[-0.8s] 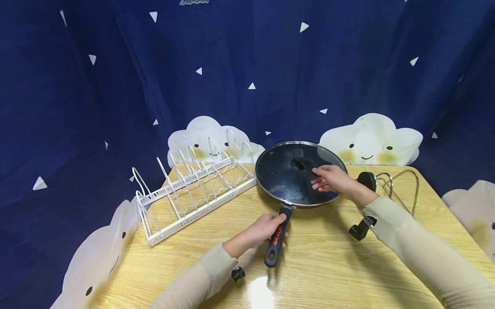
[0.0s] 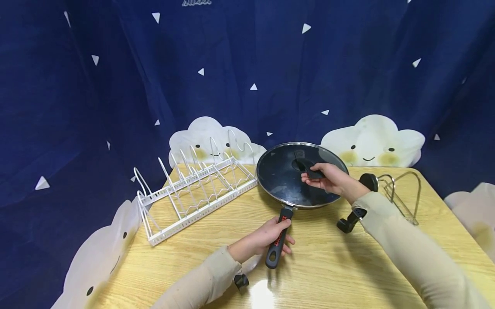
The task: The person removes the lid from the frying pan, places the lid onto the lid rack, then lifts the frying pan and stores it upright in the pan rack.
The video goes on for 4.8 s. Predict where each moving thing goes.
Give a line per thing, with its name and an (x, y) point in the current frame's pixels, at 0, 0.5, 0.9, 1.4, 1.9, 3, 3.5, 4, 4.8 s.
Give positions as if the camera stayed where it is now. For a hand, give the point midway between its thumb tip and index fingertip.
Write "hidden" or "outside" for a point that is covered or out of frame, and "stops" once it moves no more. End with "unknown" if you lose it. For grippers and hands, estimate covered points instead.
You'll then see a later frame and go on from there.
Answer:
glass lid with black handle: (302, 172) (302, 172) (302, 172) (302, 172) (302, 172) (304, 166) (304, 160) (309, 148) (356, 136)
left hand: (292, 222) (292, 222) (292, 222) (291, 223) (290, 223) (290, 225) (281, 216) (290, 200) (315, 191)
right hand: (311, 170) (308, 168) (307, 166) (305, 164) (304, 163) (305, 161) (305, 156) (310, 149) (350, 142)

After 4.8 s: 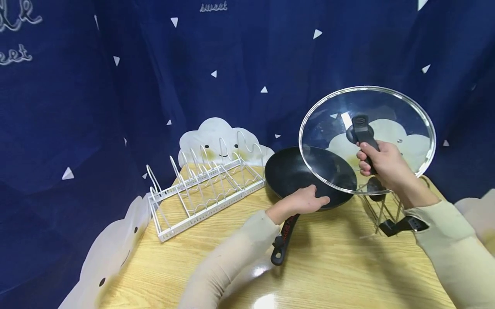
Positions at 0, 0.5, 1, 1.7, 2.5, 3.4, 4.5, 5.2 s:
glass lid with black handle: (366, 138) (393, 137) (414, 134) (437, 137) (452, 143) (455, 152) (439, 166) (434, 175)
left hand: (324, 192) (340, 187) (356, 191) (373, 185) (386, 186) stops
right hand: (360, 145) (380, 146) (395, 148) (414, 152) (427, 160) (427, 170) (411, 184) (405, 191)

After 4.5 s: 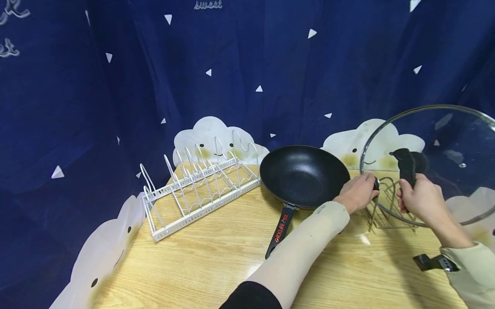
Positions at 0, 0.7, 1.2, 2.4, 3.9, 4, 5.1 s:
glass lid with black handle: (429, 164) (425, 172) (421, 174) (416, 178) stops
left hand: (379, 185) (379, 185) (379, 185) (379, 185) (379, 185) (377, 185) (312, 187)
right hand: (403, 182) (398, 189) (393, 190) (388, 188) (389, 187) (391, 186) (353, 189)

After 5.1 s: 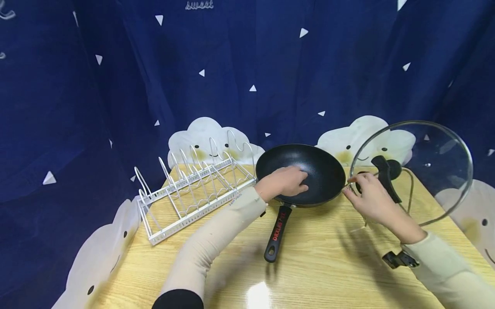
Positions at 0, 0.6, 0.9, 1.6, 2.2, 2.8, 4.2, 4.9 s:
left hand: (308, 185) (280, 202) (276, 210) (280, 231) (285, 238) (287, 235) (294, 235) (306, 238)
right hand: (348, 185) (323, 207) (313, 215) (292, 217) (283, 215) (281, 211) (285, 211) (291, 213)

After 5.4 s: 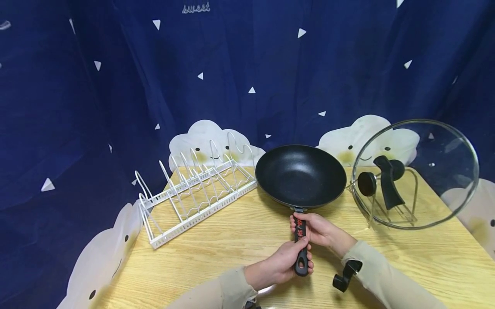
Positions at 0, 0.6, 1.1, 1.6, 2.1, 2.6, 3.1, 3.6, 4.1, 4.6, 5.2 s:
black frying pan: (301, 177) (301, 177) (301, 176) (301, 176) (302, 178) (302, 171) (302, 162) (306, 152) (313, 140) (310, 128) (300, 115)
left hand: (311, 242) (321, 243) (323, 242) (324, 242) (325, 247) (327, 247) (328, 246) (327, 245) (325, 242) (324, 237) (318, 232)
right hand: (294, 216) (299, 216) (301, 216) (302, 215) (301, 217) (302, 215) (302, 211) (303, 206) (304, 200) (300, 200) (292, 199)

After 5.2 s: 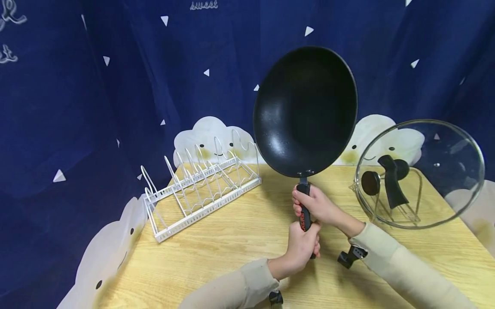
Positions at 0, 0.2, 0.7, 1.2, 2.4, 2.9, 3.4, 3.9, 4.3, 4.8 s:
black frying pan: (306, 113) (299, 113) (286, 113) (271, 117) (249, 123) (249, 123) (244, 125) (239, 130) (237, 136) (236, 140)
left hand: (321, 230) (320, 231) (319, 229) (315, 229) (306, 222) (300, 221) (299, 219) (298, 217) (294, 220) (292, 220)
right hand: (296, 196) (293, 196) (289, 196) (283, 199) (271, 195) (267, 192) (266, 196) (264, 198) (262, 201) (261, 202)

